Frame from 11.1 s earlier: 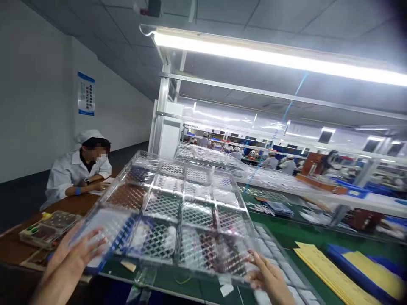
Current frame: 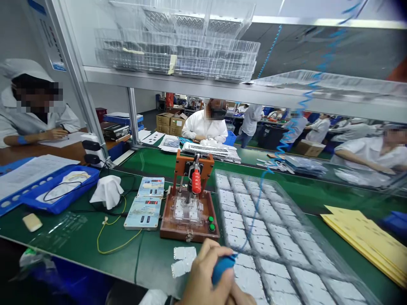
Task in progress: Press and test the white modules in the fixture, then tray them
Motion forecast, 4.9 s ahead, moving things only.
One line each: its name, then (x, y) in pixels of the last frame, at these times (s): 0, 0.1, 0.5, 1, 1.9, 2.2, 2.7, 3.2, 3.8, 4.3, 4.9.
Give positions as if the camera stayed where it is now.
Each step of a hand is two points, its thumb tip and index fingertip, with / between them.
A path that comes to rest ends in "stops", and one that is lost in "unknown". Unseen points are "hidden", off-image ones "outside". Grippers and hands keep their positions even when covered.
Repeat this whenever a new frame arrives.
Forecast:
red-handled press lever: (196, 180) (196, 180) (196, 180) (196, 180) (193, 189) (196, 177) (199, 138) stops
white module: (193, 212) (193, 212) (193, 212) (193, 212) (193, 212) (193, 212) (193, 212) (194, 211) (204, 217) (282, 225) (282, 241)
left hand: (231, 270)/(235, 257) (239, 288)/(243, 266) unknown

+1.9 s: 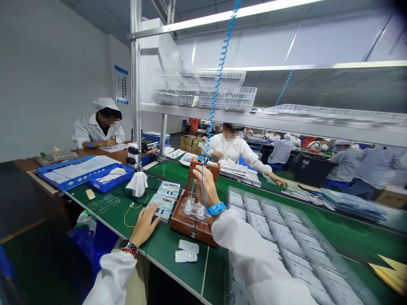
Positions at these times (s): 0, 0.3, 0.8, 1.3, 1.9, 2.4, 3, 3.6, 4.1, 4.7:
red-handled press lever: (200, 179) (202, 168) (211, 148) stops
white module: (200, 212) (200, 212) (200, 212) (202, 210) (209, 215) (297, 250) (298, 268) (284, 233) (284, 233) hidden
white module: (188, 208) (188, 208) (188, 208) (189, 207) (189, 206) (189, 206) (188, 207) (177, 207) (233, 248) (307, 265)
left hand: (158, 216)/(160, 206) (158, 216)/(160, 206) (160, 213)/(164, 206) (192, 210)/(197, 205) (191, 211)/(197, 206) (191, 213)/(198, 208) (190, 211)/(195, 206) (182, 213)/(171, 191) (216, 259)/(222, 229) (187, 252)/(191, 244)
right hand: (196, 179)/(191, 170) (200, 171)/(196, 164) (224, 158)/(223, 160) (198, 219)/(196, 210) (201, 220)/(204, 210) (294, 243)/(301, 249) (307, 270)/(290, 258) (264, 235)/(257, 234) (242, 240)/(239, 230) (305, 260)/(300, 256)

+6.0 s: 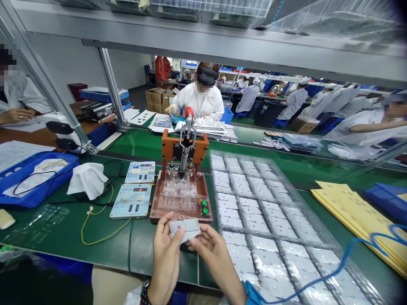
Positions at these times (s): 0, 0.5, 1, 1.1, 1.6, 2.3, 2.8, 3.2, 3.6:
white module: (187, 231) (194, 200) (186, 197) (186, 198) (185, 197) (185, 197) (186, 199) (182, 197) (183, 197)
white module: (181, 228) (161, 210) (169, 197) stops
left hand: (183, 226)/(171, 213) (164, 209)/(168, 201) (168, 201)/(175, 196) (167, 201)/(176, 196) (172, 204)/(181, 189) unknown
right hand: (191, 238)/(190, 227) (196, 193)/(195, 193) (185, 205)/(183, 190) (185, 206)/(183, 192) (184, 204)/(181, 190) (186, 204)/(183, 193) (184, 204)/(179, 193) (169, 203)/(166, 190) (167, 206)/(164, 192)

